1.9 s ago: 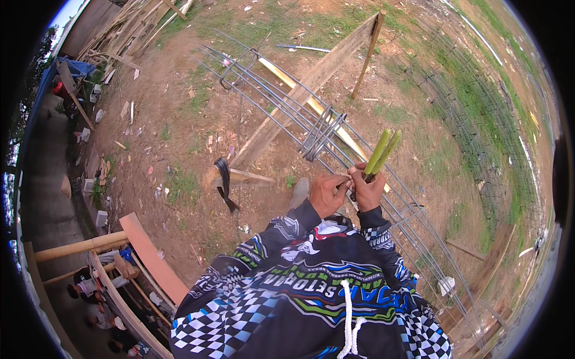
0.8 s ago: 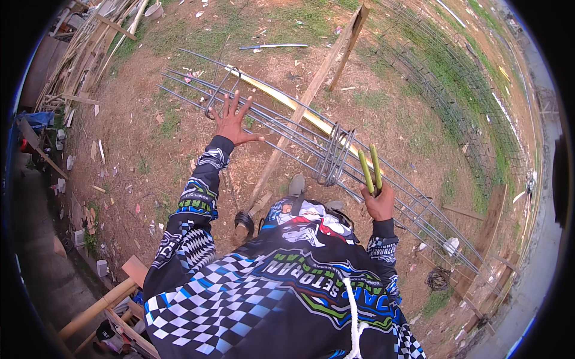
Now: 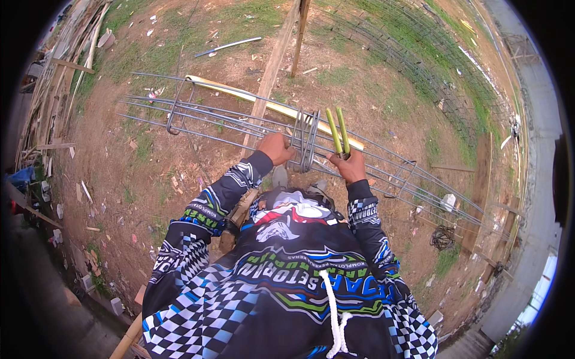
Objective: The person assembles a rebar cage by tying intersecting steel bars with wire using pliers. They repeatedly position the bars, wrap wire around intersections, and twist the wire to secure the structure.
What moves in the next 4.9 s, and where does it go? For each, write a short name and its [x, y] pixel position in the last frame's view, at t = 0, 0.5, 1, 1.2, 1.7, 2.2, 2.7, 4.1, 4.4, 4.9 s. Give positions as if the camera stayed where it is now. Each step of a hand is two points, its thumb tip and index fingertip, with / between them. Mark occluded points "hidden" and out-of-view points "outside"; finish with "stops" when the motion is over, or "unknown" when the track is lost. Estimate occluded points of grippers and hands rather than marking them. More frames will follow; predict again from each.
green-handled pliers: [340, 136] [351, 136] [367, 164] [367, 164] [420, 226] [422, 209] [417, 207] stops
rectangular steel stirrup: [297, 138] [297, 138] [297, 138] [297, 138] [297, 138] [297, 138] [297, 138] [272, 120] [255, 119] [246, 118]
rectangular steel stirrup: [304, 140] [304, 140] [304, 140] [304, 140] [304, 140] [304, 140] [304, 140] [320, 144] stops
rectangular steel stirrup: [308, 141] [308, 141] [308, 141] [308, 141] [308, 141] [308, 141] [308, 141] [324, 145] stops
rectangular steel stirrup: [313, 142] [313, 142] [313, 142] [313, 142] [313, 142] [313, 142] [313, 142] [328, 145] stops
left hand: [295, 150]/[283, 154] [319, 167]/[324, 163] [224, 186]/[219, 184] [235, 187]/[218, 190] [227, 184]/[217, 167] [212, 179]/[202, 163] [283, 150]/[276, 144] [270, 131]/[267, 135] [253, 127]/[253, 133] [244, 127]/[239, 126]
right hand: [329, 157]/[336, 157] [337, 152]/[343, 151] [356, 182]/[361, 174] [357, 181]/[363, 173] [416, 241]/[419, 237] [427, 217]/[428, 218] [369, 168]/[370, 166] [323, 130]/[320, 140] stops

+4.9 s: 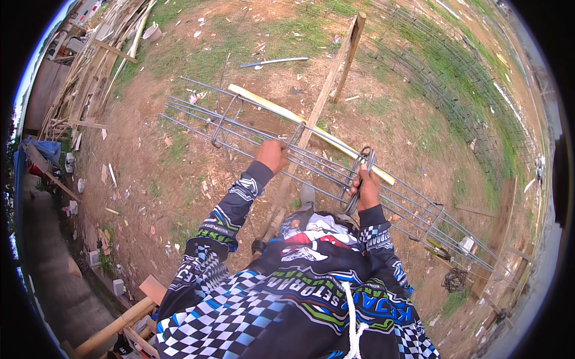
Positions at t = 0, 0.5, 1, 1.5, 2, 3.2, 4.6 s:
rectangular steel stirrup: [358, 179] [352, 179] [350, 168] [350, 168] [351, 179] [374, 186] [373, 191]
rectangular steel stirrup: [361, 180] [356, 180] [355, 170] [355, 170] [355, 181] [375, 186] [386, 196]
rectangular steel stirrup: [365, 181] [360, 181] [358, 171] [358, 171] [358, 182] [376, 187] [415, 209]
left hand: [288, 152]/[283, 149] [271, 170]/[256, 129] [272, 168]/[255, 128] [269, 172]/[269, 163] [301, 188]/[304, 174] [358, 204]/[352, 203] [365, 202]/[361, 202]
right hand: [363, 165]/[359, 175] [355, 175]/[368, 166] [293, 178]/[304, 131] [275, 164]/[286, 116] [355, 170]/[369, 180] [363, 194]/[359, 201] [377, 212]/[384, 212]

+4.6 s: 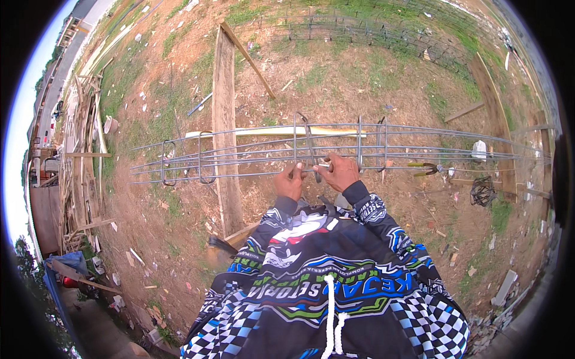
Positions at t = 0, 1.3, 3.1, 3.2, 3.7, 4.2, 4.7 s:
rectangular steel stirrup: [296, 151] [278, 151] [255, 151] stops
rectangular steel stirrup: [312, 148] [338, 146] [328, 147] [328, 148] [328, 154] [313, 150] [313, 149]
left hand: [301, 165]/[302, 167] [259, 175]/[225, 152] [262, 178]/[254, 165] [270, 177]/[257, 163] [314, 178]/[280, 150] [311, 174]/[291, 153] [342, 174]/[342, 160]
right hand: [317, 168]/[329, 165] [267, 155]/[276, 161] [326, 145]/[333, 152] [325, 145]/[333, 152] [323, 147]/[332, 154] [321, 145]/[331, 146] [357, 150]/[364, 152]

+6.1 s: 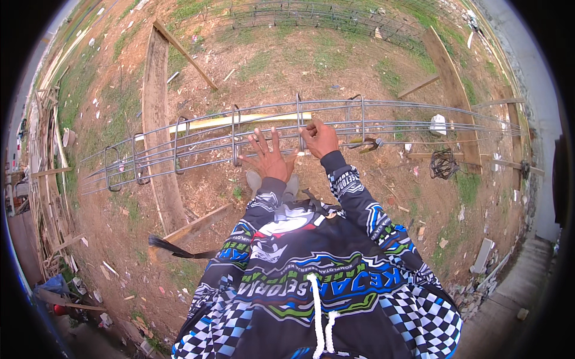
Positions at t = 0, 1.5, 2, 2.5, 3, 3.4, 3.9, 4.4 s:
short piece of tie wire: hidden hidden hidden hidden [191, 215] [158, 205] [263, 146] [381, 146]
right hand: [305, 130]/[313, 129] [364, 131]/[369, 135] [342, 136]/[349, 139] [342, 132]/[348, 139] [386, 132]/[387, 139] [297, 168]/[301, 166] [260, 128]/[251, 117] [403, 142]/[405, 136]

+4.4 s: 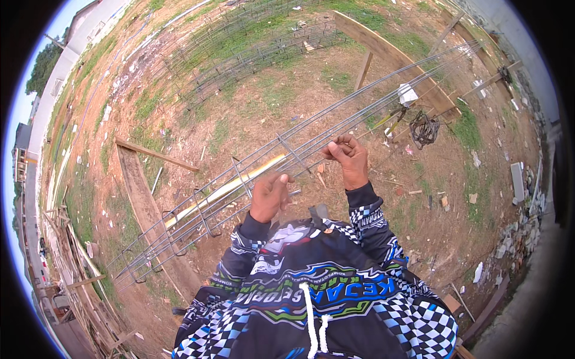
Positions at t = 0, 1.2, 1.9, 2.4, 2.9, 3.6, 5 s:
short piece of tie wire: [307, 167] [290, 222] [302, 178] [304, 180] [305, 177] [310, 170] [310, 177]
left hand: [288, 178]/[294, 187] [282, 219]/[289, 226] [297, 170]/[291, 174] [303, 174]/[300, 174] [306, 169]/[300, 177] [308, 171]/[303, 178] [308, 177]/[298, 180]
right hand: [328, 151]/[331, 142] [298, 226]/[298, 234] [306, 184]/[305, 183] [305, 182]/[302, 183] [306, 182]/[302, 182] [320, 170]/[317, 168] [317, 183]/[315, 178]

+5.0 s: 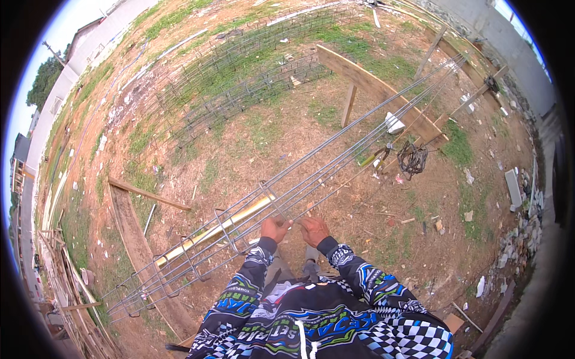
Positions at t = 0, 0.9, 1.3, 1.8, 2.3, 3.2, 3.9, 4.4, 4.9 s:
green-handled pliers: [377, 157] [377, 157] [377, 157] [377, 157] [377, 157] [390, 156] [337, 222] [329, 227] [321, 226]
short piece of tie wire: [295, 222] [301, 229] [303, 228] [312, 217] [297, 226] [293, 221] [300, 220] [305, 220] [304, 221]
left hand: [293, 222]/[283, 225] [303, 216]/[304, 223] [310, 220]/[303, 223] [310, 218]/[303, 222] [295, 220]/[286, 225] [295, 220]/[286, 226] [301, 218]/[297, 224] [303, 218]/[300, 224] [304, 216]/[302, 221]
right hand: [302, 227]/[300, 223] [301, 240]/[303, 236] [300, 239]/[303, 238] [315, 218]/[315, 216] [290, 232]/[293, 230] [401, 156]/[406, 134] [337, 209]/[328, 201] [337, 235]/[321, 216] [338, 230]/[324, 217]

